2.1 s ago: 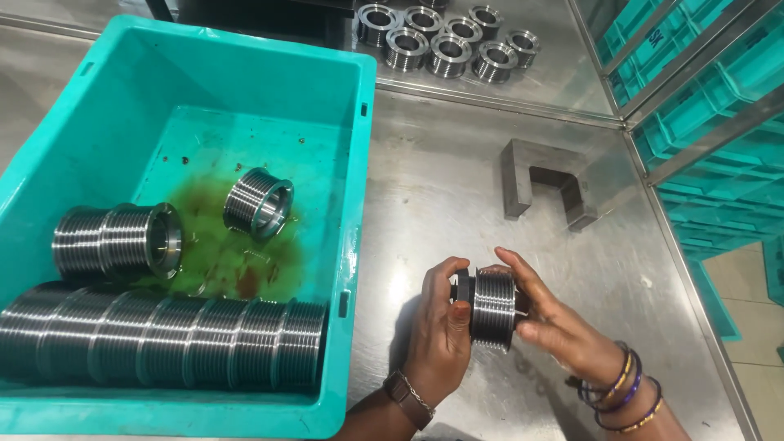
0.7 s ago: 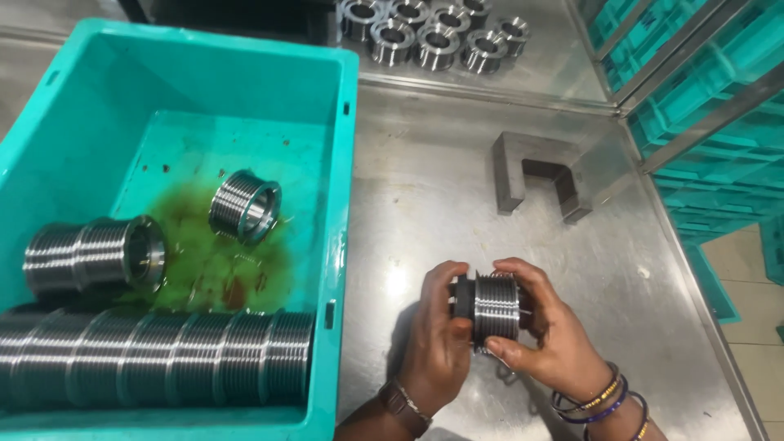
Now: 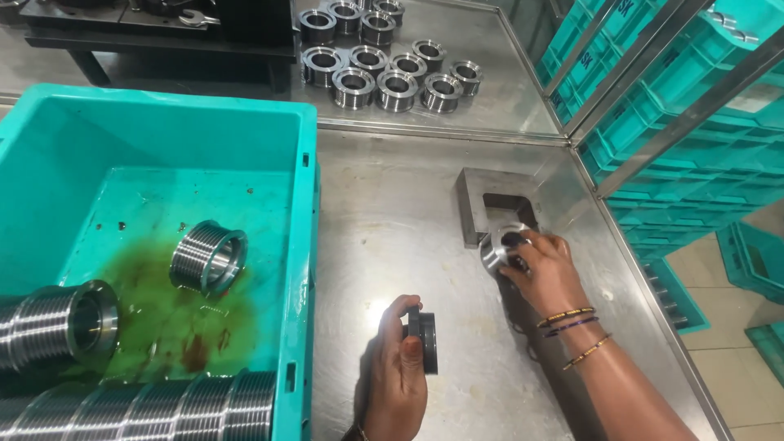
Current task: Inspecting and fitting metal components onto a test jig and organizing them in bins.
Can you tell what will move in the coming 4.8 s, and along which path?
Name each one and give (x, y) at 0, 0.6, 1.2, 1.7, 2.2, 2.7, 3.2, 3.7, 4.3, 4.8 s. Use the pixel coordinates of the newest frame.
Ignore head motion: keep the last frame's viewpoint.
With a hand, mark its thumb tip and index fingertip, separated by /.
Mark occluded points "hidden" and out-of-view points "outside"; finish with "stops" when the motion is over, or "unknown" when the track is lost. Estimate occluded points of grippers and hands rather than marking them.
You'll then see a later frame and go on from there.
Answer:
black round plug gauge: (424, 341) (423, 340) (427, 337) (426, 337) (425, 337) (404, 356) (410, 356) (405, 352) (407, 362) (417, 368)
grooved steel pulley: (505, 250) (508, 248) (476, 138) (470, 107) (478, 105) stops
grooved steel pulley: (207, 257) (207, 257) (207, 257) (207, 257) (207, 275) (394, 227) (447, 339) (444, 350) (454, 353) (462, 358)
left hand: (408, 330)/(414, 302) (405, 324)/(410, 302) (409, 330)/(415, 310) (461, 330)/(462, 328) (416, 327)/(412, 312) (379, 330)/(394, 313) (387, 353)/(405, 314) (392, 365)/(404, 315) (390, 381)/(408, 316) (413, 398)/(418, 320)
right hand: (506, 273)/(516, 252) (493, 274)/(509, 262) (476, 161)/(485, 140) (477, 106)/(478, 97) (218, 286)/(136, 269) (385, 207)/(375, 177) (445, 381)/(455, 327) (433, 390)/(443, 307) (441, 404)/(448, 323) (450, 409)/(457, 325)

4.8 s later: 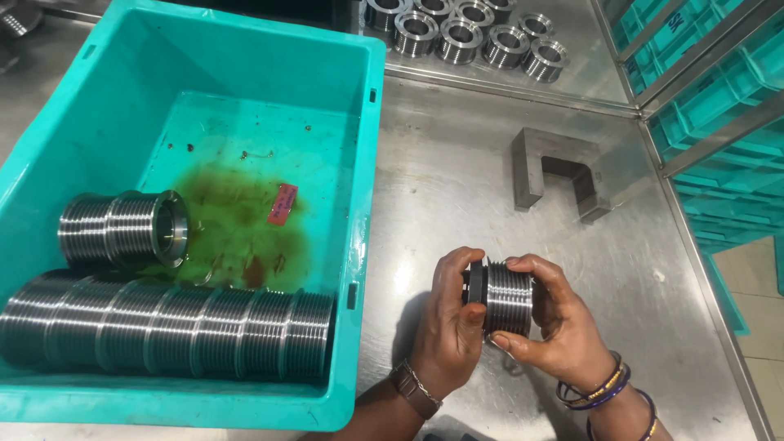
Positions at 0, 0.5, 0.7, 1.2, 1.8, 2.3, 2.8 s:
black round plug gauge: (475, 292) (489, 292) (510, 294) (510, 279) (472, 279) stops
grooved steel pulley: (508, 299) (513, 294) (527, 294) (523, 290) (538, 281) (549, 226) (558, 196)
left hand: (475, 312)/(476, 253) (501, 334)/(486, 250) (513, 322)/(505, 242) (510, 294)/(513, 241) (451, 258)/(467, 240) (446, 251)/(464, 245) (446, 251)/(463, 239)
right hand: (495, 340)/(511, 264) (511, 314)/(511, 261) (527, 306)/(521, 257) (528, 295)/(524, 255) (535, 304)/(547, 242) (553, 244)/(570, 221) (553, 219)/(572, 193)

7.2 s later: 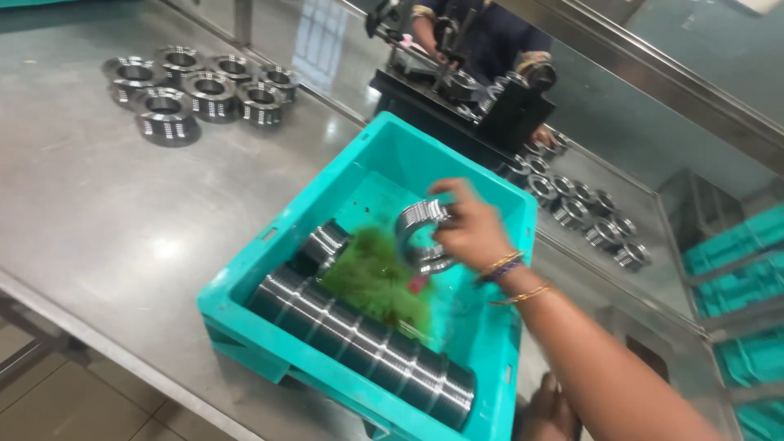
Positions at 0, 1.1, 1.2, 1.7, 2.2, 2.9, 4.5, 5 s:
black round plug gauge: hidden (608, 432) (614, 432) (624, 434) (626, 436) (598, 423) hidden hidden
grooved steel pulley: (428, 235) outside outside outside outside (644, 391) (553, 229) (546, 197)
left hand: (563, 437)/(564, 422) (607, 406)/(604, 389) (615, 411)/(606, 392) (642, 437)/(615, 402) (634, 427)/(621, 397) (598, 402)/(590, 387) unknown
right hand: (433, 235)/(431, 194) outside outside outside/(637, 421) outside/(671, 426) (651, 411)/(663, 399) (559, 240)/(563, 227) (451, 219)/(436, 193)

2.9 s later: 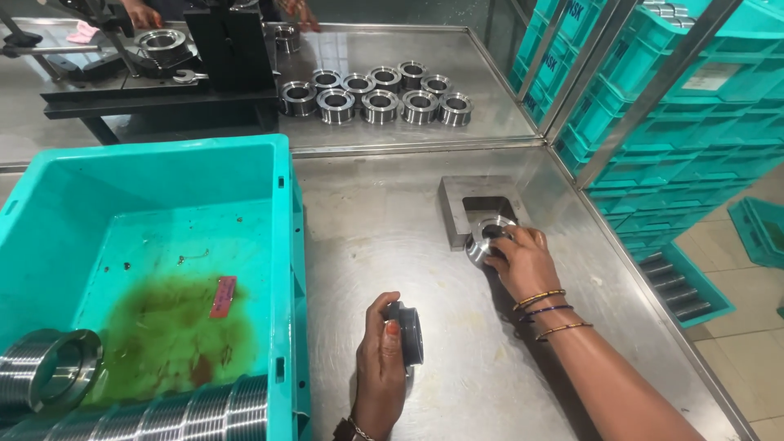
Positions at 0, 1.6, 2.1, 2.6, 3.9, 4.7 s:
black round plug gauge: (407, 334) hidden hidden (409, 342) (363, 341) (383, 345)
grooved steel pulley: (491, 241) (373, 135) (345, 110) stops
grooved steel pulley: (51, 371) (51, 371) (51, 371) (86, 352) (394, 352) (474, 298)
right hand: (490, 263)/(493, 246) (370, 147)/(367, 131) (128, 249)/(89, 234) (74, 362)/(69, 329) (388, 366)/(389, 308) (464, 318)/(479, 264)

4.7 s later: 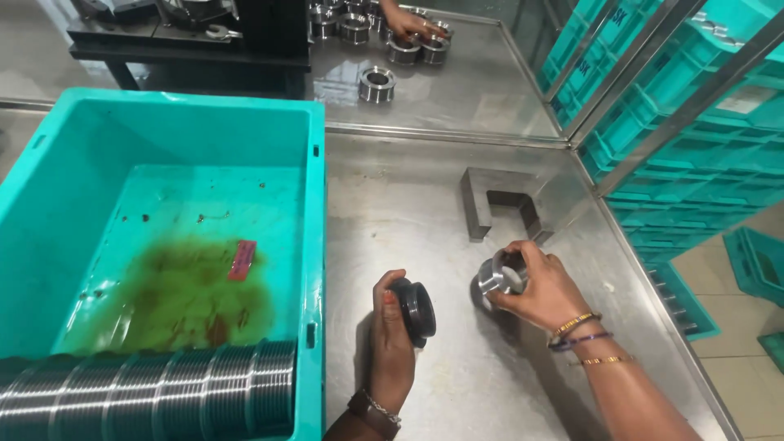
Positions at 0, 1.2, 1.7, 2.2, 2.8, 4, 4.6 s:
grooved steel pulley: (502, 278) (503, 273) (441, 134) (429, 111) (416, 89) stops
grooved steel pulley: (273, 386) (273, 386) (273, 386) (273, 386) (273, 386) (367, 211) (505, 291)
left hand: (386, 289)/(405, 274) (385, 286)/(403, 277) (408, 291)/(415, 283) (438, 295)/(436, 295) (404, 298)/(405, 293) (391, 298)/(408, 290) (394, 296)/(414, 290)
right hand: (489, 297)/(508, 247) (496, 296)/(506, 278) (438, 153)/(443, 134) (338, 116)/(344, 103) (261, 309)/(224, 268) (375, 149)/(378, 155) (524, 283)/(500, 264)

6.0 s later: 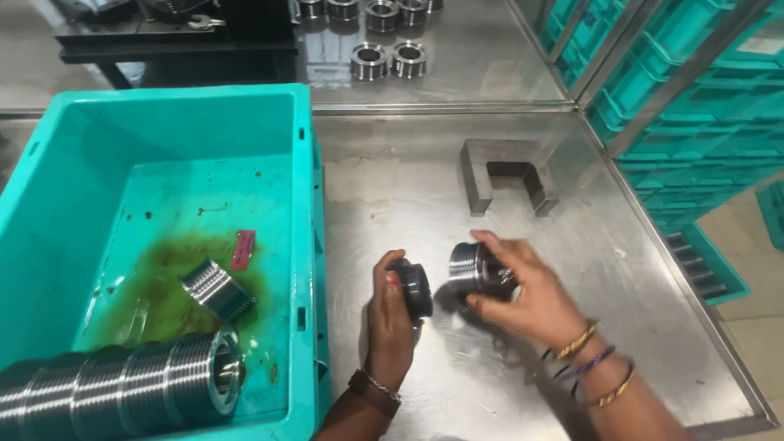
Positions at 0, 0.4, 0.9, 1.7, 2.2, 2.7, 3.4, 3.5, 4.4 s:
black round plug gauge: (414, 290) (420, 292) (422, 291) (413, 294) (412, 298) (461, 294) (476, 295) (439, 300) (393, 325)
grooved steel pulley: (480, 273) (514, 229) (512, 191) (511, 209) (485, 265) (445, 106) (424, 83) stops
grooved steel pulley: (217, 290) (217, 290) (217, 290) (217, 290) (217, 290) (217, 290) (217, 290) (210, 309) (460, 288)
left hand: (395, 274)/(409, 255) (397, 275)/(411, 256) (402, 275)/(415, 258) (382, 270)/(406, 261) (375, 271)/(401, 261) (438, 289)/(443, 286) (457, 274)/(461, 276) (417, 285)/(421, 278) (360, 308)/(379, 284)
right hand: (471, 304)/(475, 234) (508, 247)/(515, 202) (506, 214)/(513, 201) (474, 239)/(510, 232) (493, 293)/(493, 270) (453, 119)/(461, 107) (181, 288)/(166, 230) (157, 342)/(137, 269) (440, 314)/(447, 273)

